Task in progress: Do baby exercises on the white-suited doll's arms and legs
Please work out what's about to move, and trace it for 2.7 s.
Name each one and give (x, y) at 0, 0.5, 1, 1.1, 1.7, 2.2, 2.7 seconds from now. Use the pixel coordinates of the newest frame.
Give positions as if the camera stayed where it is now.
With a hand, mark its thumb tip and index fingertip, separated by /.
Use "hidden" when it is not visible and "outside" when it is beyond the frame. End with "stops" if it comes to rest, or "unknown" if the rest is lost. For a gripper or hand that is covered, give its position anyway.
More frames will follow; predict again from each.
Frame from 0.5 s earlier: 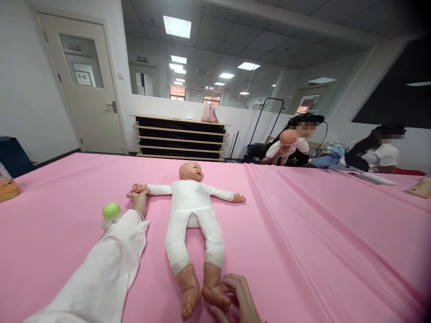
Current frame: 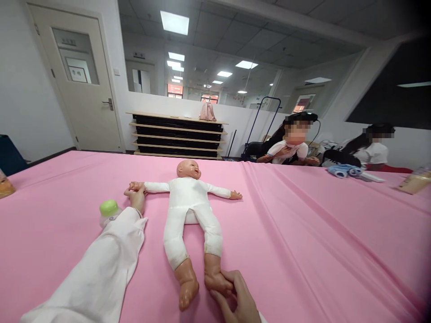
left hand: (144, 185)/(132, 186) (151, 176)/(139, 171) (189, 186)/(197, 184) (189, 186)/(197, 182) (141, 185)/(131, 183) (141, 187)/(132, 186) (171, 166)/(167, 159)
right hand: (215, 284)/(219, 277) (234, 247)/(236, 235) (184, 220)/(175, 219) (183, 219)/(175, 219) (227, 289)/(228, 285) (224, 296)/(227, 291) (206, 198)/(203, 196)

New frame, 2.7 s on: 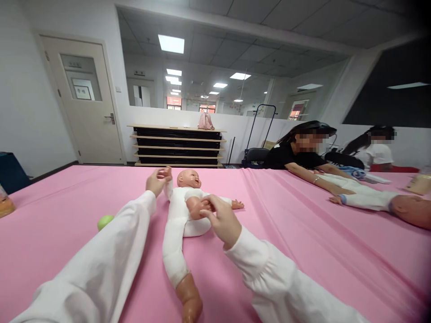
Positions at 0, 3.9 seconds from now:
left hand: (169, 177)/(166, 170) (152, 184)/(142, 177)
right hand: (204, 209)/(201, 208) (248, 275)/(243, 264)

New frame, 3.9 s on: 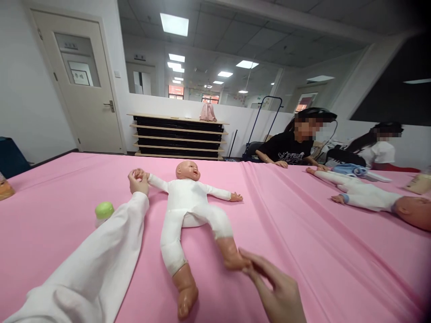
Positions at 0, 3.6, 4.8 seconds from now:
left hand: (150, 173)/(141, 166) (139, 259)/(141, 250) (141, 275)/(145, 267)
right hand: (242, 264)/(237, 253) (234, 183)/(231, 181) (234, 186)/(235, 184)

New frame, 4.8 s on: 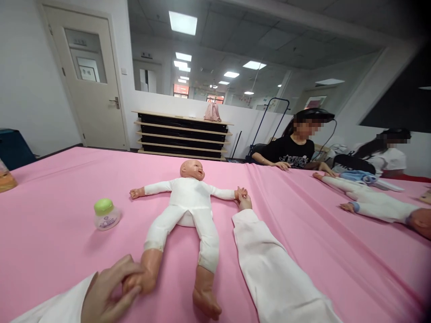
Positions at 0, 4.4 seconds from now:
left hand: (140, 279)/(145, 271) (148, 263)/(159, 247)
right hand: (239, 188)/(240, 186) (242, 171)/(245, 166)

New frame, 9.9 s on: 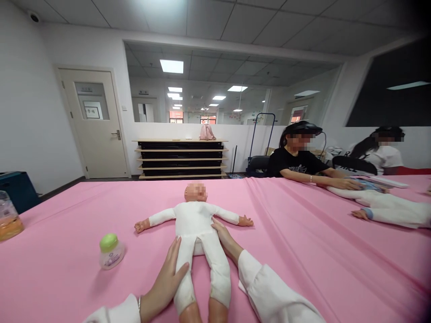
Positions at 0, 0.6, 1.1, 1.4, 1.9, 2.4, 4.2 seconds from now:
left hand: (187, 258)/(179, 237) (178, 256)/(168, 239) (174, 254)/(173, 241) (174, 252)/(173, 242) (221, 209)/(224, 200) (231, 215)/(233, 216) (208, 206)/(210, 203)

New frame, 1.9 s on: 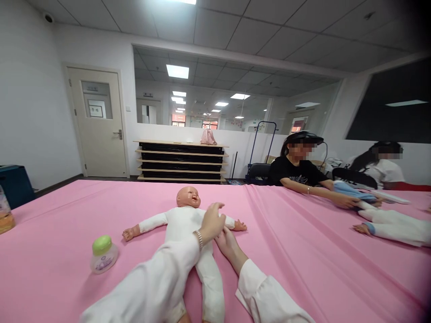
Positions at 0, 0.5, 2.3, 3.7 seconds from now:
baby doll in white suit: (187, 231) (184, 235) (195, 240) (192, 233)
left hand: (219, 216)/(223, 206) (230, 222)/(231, 224) (206, 212)/(208, 209) (141, 218)/(142, 214)

